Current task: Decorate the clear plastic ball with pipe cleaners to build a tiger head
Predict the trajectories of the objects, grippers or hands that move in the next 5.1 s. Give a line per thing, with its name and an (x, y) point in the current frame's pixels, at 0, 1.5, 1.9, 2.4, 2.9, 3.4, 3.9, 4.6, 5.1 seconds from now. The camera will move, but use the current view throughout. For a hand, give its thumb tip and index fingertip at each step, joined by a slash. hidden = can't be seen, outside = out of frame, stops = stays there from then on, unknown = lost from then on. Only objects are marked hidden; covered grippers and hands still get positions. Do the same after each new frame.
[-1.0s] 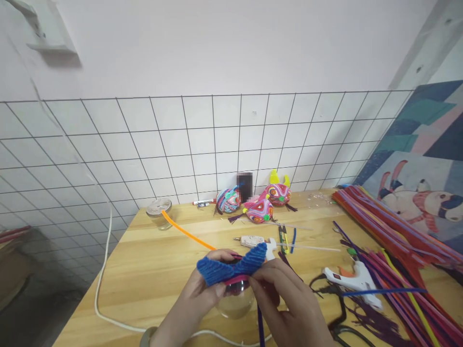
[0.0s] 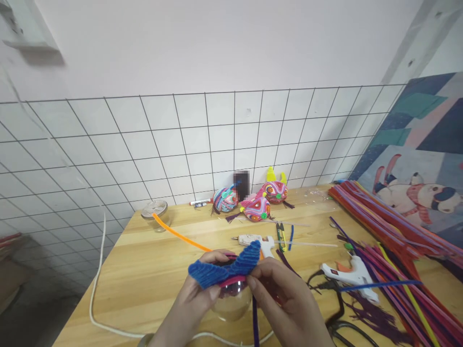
right hand: (251, 277)/(249, 291) (244, 272)/(250, 283) (244, 271)/(249, 284) (243, 271)/(249, 285) (243, 270)/(249, 281) (240, 275)/(248, 283) (243, 270)/(250, 282) stops

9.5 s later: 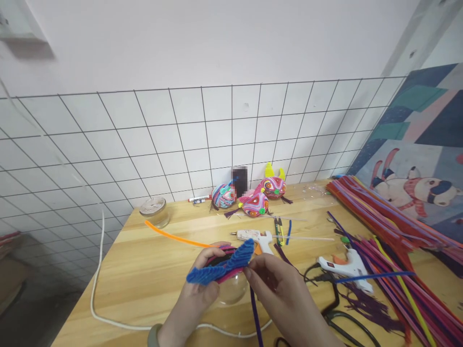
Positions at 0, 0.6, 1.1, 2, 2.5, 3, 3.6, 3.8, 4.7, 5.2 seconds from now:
clear plastic ball with blue pipe cleaner ears: (229, 274) (230, 272) (229, 270) (224, 260) (220, 259) (219, 259) (218, 258) stops
pink pipe cleaner: (238, 271) (240, 269) (242, 269) (252, 287) (249, 286) (239, 273) (238, 272) (238, 273) (236, 278) (237, 278)
left hand: (216, 278)/(223, 256) (227, 278)/(226, 256) (229, 277)/(228, 257) (223, 261)/(220, 245) (216, 257)/(213, 243) (216, 258)/(213, 243) (216, 257)/(209, 237) stops
right hand: (245, 268)/(246, 282) (248, 263)/(250, 281) (248, 262)/(253, 278) (242, 270)/(233, 257) (238, 271)/(227, 258) (237, 276)/(226, 250) (237, 278)/(227, 253) (236, 278)/(228, 252) (234, 280)/(229, 247) (234, 282)/(230, 248)

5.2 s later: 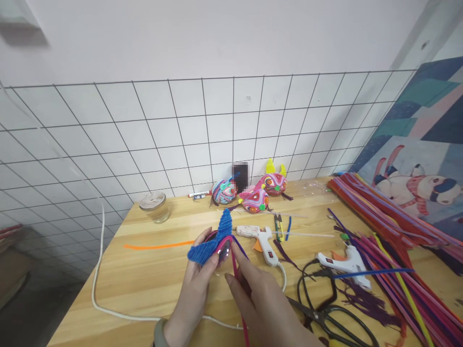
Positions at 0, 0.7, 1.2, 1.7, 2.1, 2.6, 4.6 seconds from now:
clear plastic ball with blue pipe cleaner ears: (218, 250) (220, 248) (216, 252) (215, 252) (215, 254) (215, 254) (240, 255)
pink pipe cleaner: (237, 273) (244, 271) (226, 254) (229, 268) (223, 257) (223, 253) (258, 256)
left hand: (214, 250)/(209, 231) (219, 258)/(213, 229) (210, 260)/(204, 231) (210, 255)/(203, 230) (215, 257)/(208, 233) (216, 253)/(212, 233) (223, 270)/(228, 234)
right hand: (233, 276)/(229, 243) (233, 277)/(233, 238) (231, 285)/(229, 250) (230, 289)/(225, 255) (230, 278)/(223, 249) (225, 278)/(225, 249) (241, 262)/(268, 225)

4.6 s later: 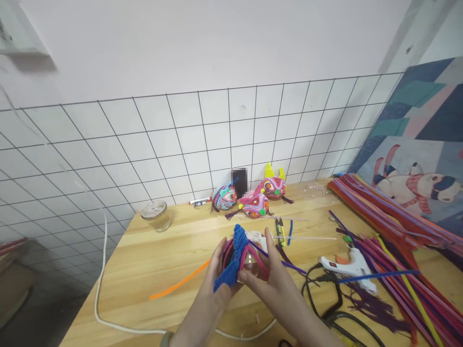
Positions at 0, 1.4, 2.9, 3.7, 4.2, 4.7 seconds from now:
clear plastic ball with blue pipe cleaner ears: (240, 261) (226, 287) (221, 278) stops
pink pipe cleaner: (259, 262) (244, 285) (236, 271) (228, 273) stops
left hand: (223, 277)/(228, 241) (226, 272)/(231, 255) (222, 264)/(222, 247) (222, 265)/(223, 248) (222, 268)/(222, 246) (221, 268)/(223, 250)
right hand: (242, 268)/(268, 230) (236, 309)/(243, 238) (246, 278)/(232, 265) (244, 285)/(228, 272) (247, 288)/(229, 273) (247, 289)/(228, 273)

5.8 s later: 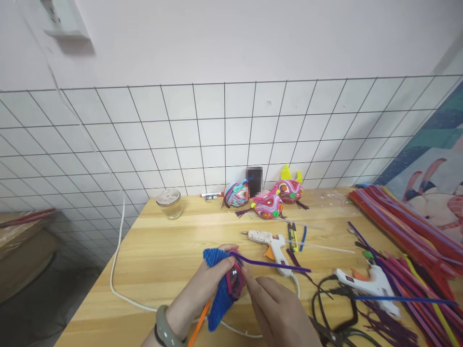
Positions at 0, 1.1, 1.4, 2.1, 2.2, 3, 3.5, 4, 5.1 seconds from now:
clear plastic ball with blue pipe cleaner ears: (229, 277) (227, 264) (230, 265) (236, 269) (237, 268) (252, 264) (244, 278) (242, 273) (229, 261)
pink pipe cleaner: (240, 273) (270, 282) (283, 233) (282, 257) (274, 255) (284, 249) (273, 254) (279, 245) (267, 232)
left hand: (237, 257)/(238, 242) (222, 243)/(224, 230) (222, 243)/(225, 229) (233, 253)/(234, 238) (233, 253)/(234, 238) (252, 291)/(248, 236) (242, 284)/(246, 251) (240, 281)/(241, 247) (228, 268)/(229, 236)
right hand: (259, 292)/(239, 270) (270, 281)/(258, 271) (250, 287)/(257, 245) (245, 257)/(244, 234) (244, 257)/(242, 235) (256, 247)/(254, 234) (246, 270)/(245, 243) (262, 260)/(253, 249) (294, 250)/(288, 242)

